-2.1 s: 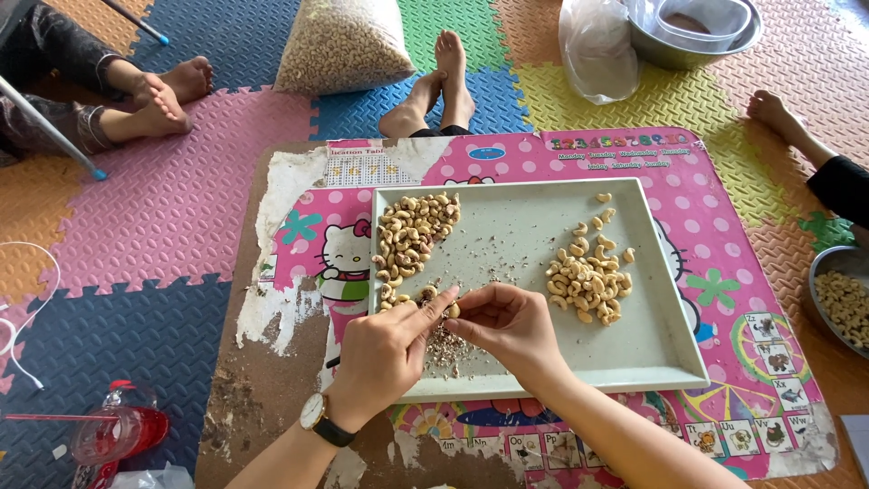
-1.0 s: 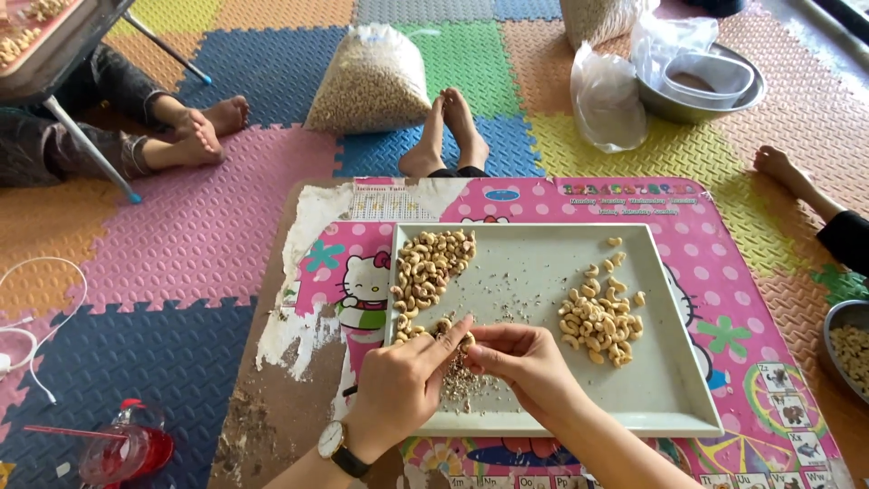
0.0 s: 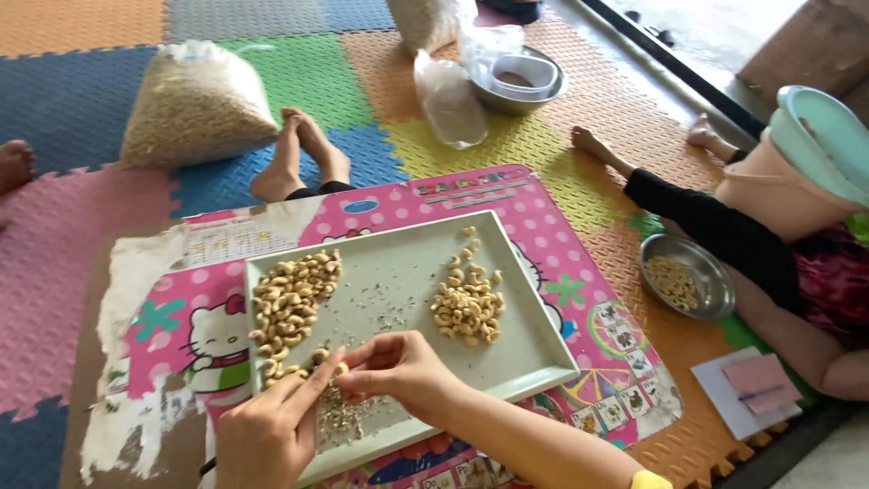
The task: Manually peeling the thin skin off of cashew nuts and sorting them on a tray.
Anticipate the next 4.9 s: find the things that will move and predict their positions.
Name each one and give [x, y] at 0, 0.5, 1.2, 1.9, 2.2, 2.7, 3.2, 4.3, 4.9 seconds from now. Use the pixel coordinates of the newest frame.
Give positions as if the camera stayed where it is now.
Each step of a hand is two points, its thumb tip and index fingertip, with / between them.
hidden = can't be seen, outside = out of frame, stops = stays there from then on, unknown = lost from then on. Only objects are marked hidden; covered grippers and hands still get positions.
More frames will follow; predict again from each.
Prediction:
small black-handled peeling knife: [315, 391] [318, 393] [322, 387] [322, 386] [326, 385] [325, 383] [327, 384] stops
left hand: [310, 400]/[337, 350] [306, 404]/[337, 355] [316, 398]/[338, 348] [315, 396]/[336, 345] [318, 396]/[341, 342] [313, 384]/[333, 340] [326, 390]/[345, 340] stops
right hand: [348, 380]/[345, 369] [345, 387]/[344, 371] [353, 392]/[350, 368] [354, 383]/[346, 359] [355, 380]/[347, 359] [358, 377]/[345, 362] [370, 365]/[353, 358] [362, 381]/[348, 363] [361, 384]/[347, 359]

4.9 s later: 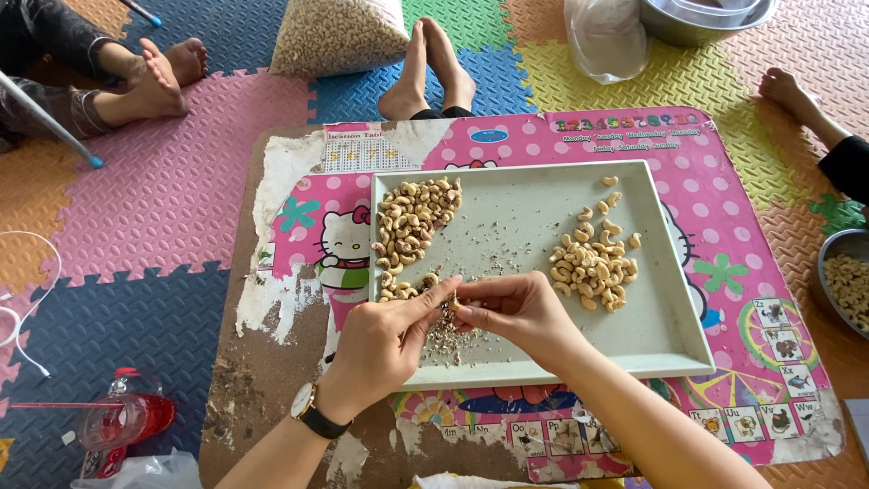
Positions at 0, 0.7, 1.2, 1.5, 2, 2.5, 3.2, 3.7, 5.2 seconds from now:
small black-handled peeling knife: [437, 310] [436, 310] [437, 309] [433, 309] [436, 309] [414, 313] [417, 307] [385, 306] [431, 318]
left hand: [428, 321]/[460, 276] [432, 317]/[456, 278] [433, 318]/[457, 268] [423, 308]/[450, 268] [425, 314]/[454, 271] [435, 316]/[440, 250] [436, 297]/[438, 241] [410, 294]/[411, 235] [431, 324]/[447, 270]
right hand: [462, 318]/[452, 292] [464, 319]/[452, 292] [467, 316]/[458, 287] [463, 317]/[453, 295] [470, 305]/[452, 294] [463, 321]/[439, 291] [464, 316]/[457, 297] [568, 263]/[569, 254] [477, 295]/[458, 285]

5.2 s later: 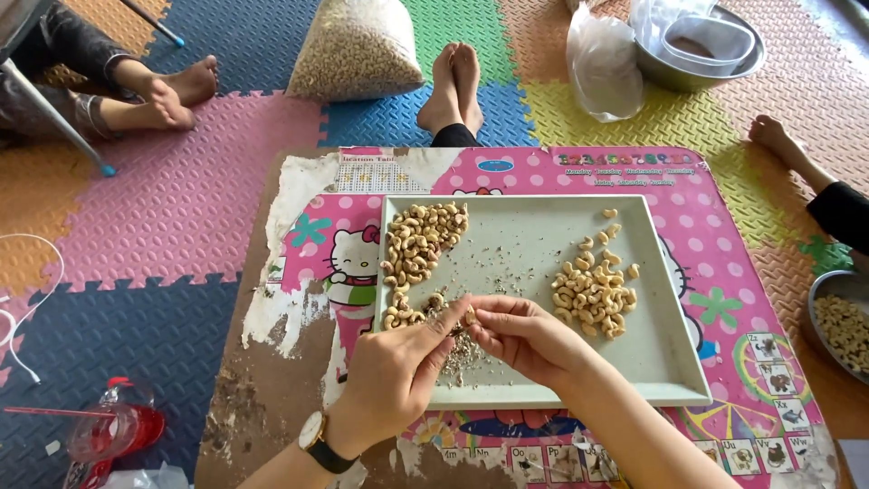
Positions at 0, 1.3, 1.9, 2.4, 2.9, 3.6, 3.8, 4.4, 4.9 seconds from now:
right hand: [487, 315]/[468, 304] [476, 327]/[459, 311] [474, 333]/[463, 314] [473, 335]/[466, 316] stops

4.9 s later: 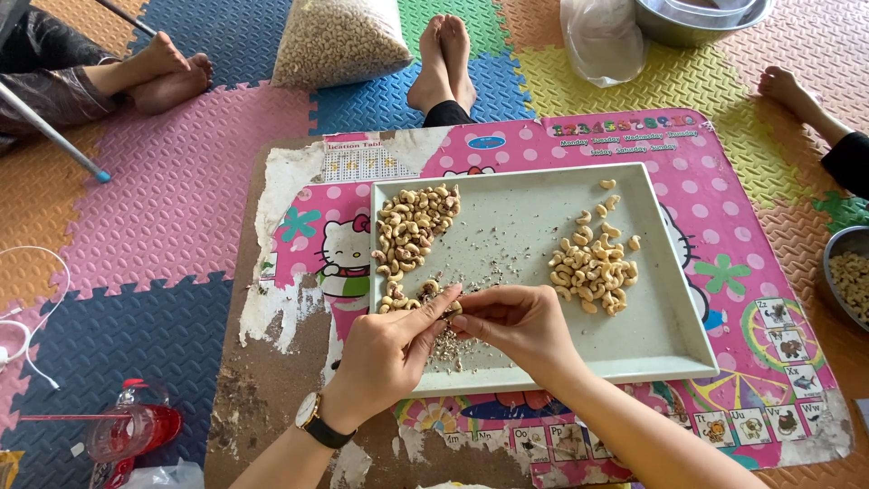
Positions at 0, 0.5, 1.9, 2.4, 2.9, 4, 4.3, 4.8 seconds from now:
left hand: [433, 332]/[459, 284] [428, 323]/[456, 281] [420, 318]/[452, 277] [420, 321]/[453, 281] [420, 315]/[447, 279] [439, 336]/[470, 285] [434, 331]/[465, 286] [443, 332]/[463, 287]
right hand: [463, 327]/[460, 307] [470, 317]/[455, 307] [477, 309]/[464, 300] [473, 313]/[462, 303] [470, 315]/[462, 293] [479, 305]/[465, 303] stops

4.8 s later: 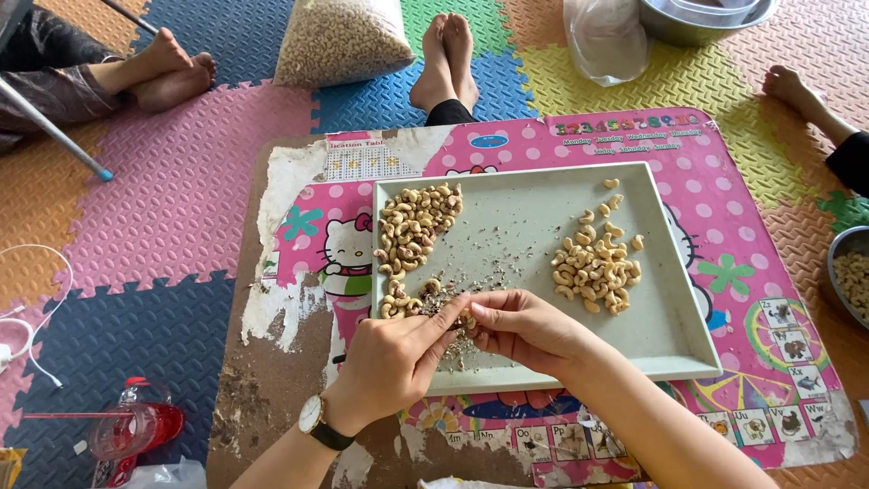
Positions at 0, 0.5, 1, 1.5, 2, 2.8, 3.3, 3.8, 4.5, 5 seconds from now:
cashew nut: [467, 321] [468, 322] [471, 317] [465, 305] [466, 302] [464, 304] [462, 320] [463, 320] stops
left hand: [445, 334]/[466, 289] [442, 338]/[471, 290] [443, 327]/[467, 291] [443, 333]/[458, 280] [437, 337]/[453, 299] [428, 328]/[450, 282] [443, 333]/[435, 322] [445, 330]/[438, 323] [452, 338]/[443, 332] [449, 338]/[441, 326]
right hand: [478, 311]/[463, 307] [479, 315]/[465, 311] [479, 309]/[468, 311] [481, 308]/[462, 297] [480, 307]/[467, 288] [481, 305]/[466, 294] [477, 313]/[461, 308] stops

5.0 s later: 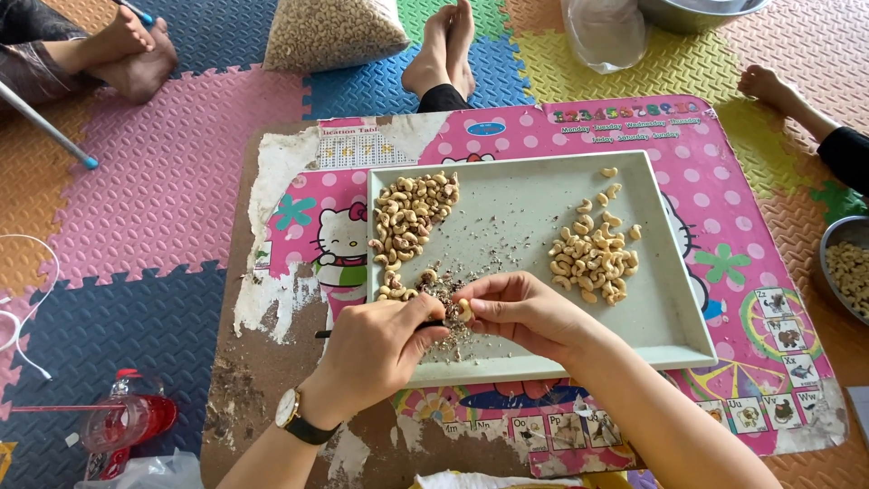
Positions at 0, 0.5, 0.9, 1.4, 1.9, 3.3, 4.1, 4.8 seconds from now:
small black-handled peeling knife: [429, 323] [423, 313] [369, 283] [380, 277] [362, 275] [426, 306] [431, 304] [434, 305]
left hand: [444, 325]/[436, 313] [435, 317]/[432, 293] [385, 276]/[380, 279] [384, 281]/[384, 271] [383, 270]/[383, 271] [418, 316]/[441, 276] [418, 312]/[448, 277] [422, 312]/[454, 283]
right hand: [476, 307]/[459, 297] [476, 300]/[466, 290] [527, 272]/[524, 263] [508, 282]/[497, 264] [399, 284]/[396, 274] [461, 295]/[445, 282] [465, 293]/[450, 281] [468, 292]/[452, 282]

